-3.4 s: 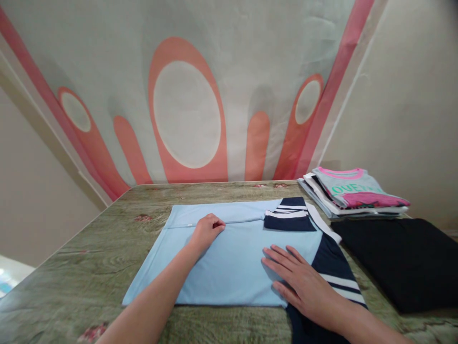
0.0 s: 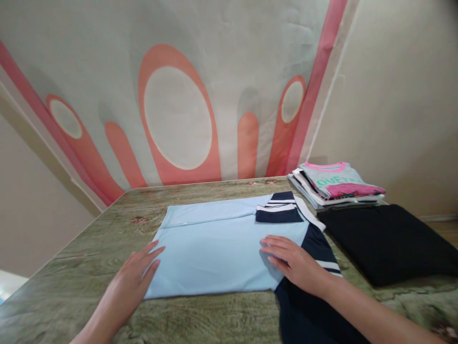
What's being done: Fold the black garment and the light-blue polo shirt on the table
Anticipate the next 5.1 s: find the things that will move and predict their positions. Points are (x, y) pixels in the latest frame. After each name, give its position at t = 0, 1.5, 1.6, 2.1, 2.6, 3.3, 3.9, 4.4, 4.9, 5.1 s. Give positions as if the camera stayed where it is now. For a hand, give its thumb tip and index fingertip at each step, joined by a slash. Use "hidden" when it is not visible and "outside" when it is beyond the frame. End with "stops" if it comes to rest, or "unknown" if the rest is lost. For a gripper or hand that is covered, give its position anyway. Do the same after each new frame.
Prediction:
left hand: (157, 265)/(163, 251) (242, 275)/(251, 274) (236, 264)/(244, 261) (218, 258)/(217, 248) (200, 252)/(198, 250) (166, 270)/(165, 257) (179, 282)/(181, 267) (197, 303)/(208, 270) (220, 288)/(226, 256) outside/(240, 309)
right hand: (272, 261)/(260, 250) (275, 260)/(272, 264) (276, 256)/(270, 257) (281, 253)/(270, 246) stops

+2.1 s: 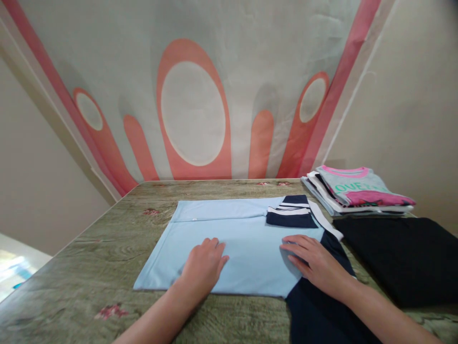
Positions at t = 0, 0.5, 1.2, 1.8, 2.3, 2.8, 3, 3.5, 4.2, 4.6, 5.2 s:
left hand: (227, 255)/(226, 246) (209, 248)/(207, 245) (176, 262)/(174, 250) (188, 276)/(190, 260) (206, 299)/(217, 267) (229, 287)/(236, 255) outside/(251, 311) (267, 274)/(267, 243) (273, 272)/(274, 243) (267, 303)/(278, 287) (264, 308)/(274, 306)
right hand: (293, 257)/(281, 249) (294, 257)/(282, 249) (294, 257)/(282, 249) (294, 257)/(282, 249) (295, 257)/(282, 248) (294, 257)/(282, 249) (295, 257)/(282, 248) (294, 256)/(281, 248) (294, 255)/(281, 247) (294, 252)/(283, 250) (285, 284)/(275, 278)

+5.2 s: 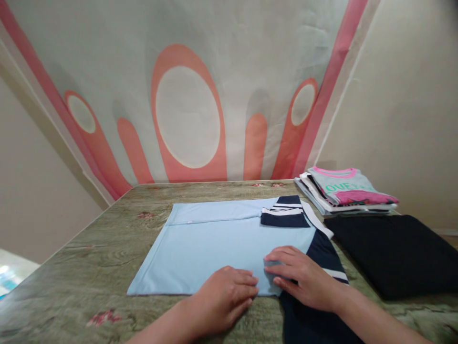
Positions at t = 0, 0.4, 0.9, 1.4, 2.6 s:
left hand: (256, 308)/(267, 305) (214, 298)/(224, 279) (201, 275)/(209, 254) (203, 288)/(214, 276) (153, 314)/(164, 292)
right hand: (278, 284)/(268, 278) (273, 301)/(265, 299) (271, 288)/(271, 294) (272, 286)/(269, 292) (271, 285)/(268, 287)

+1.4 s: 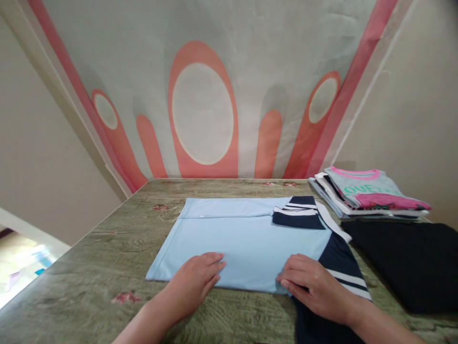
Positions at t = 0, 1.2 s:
left hand: (217, 278)/(227, 268) (171, 297)/(180, 278)

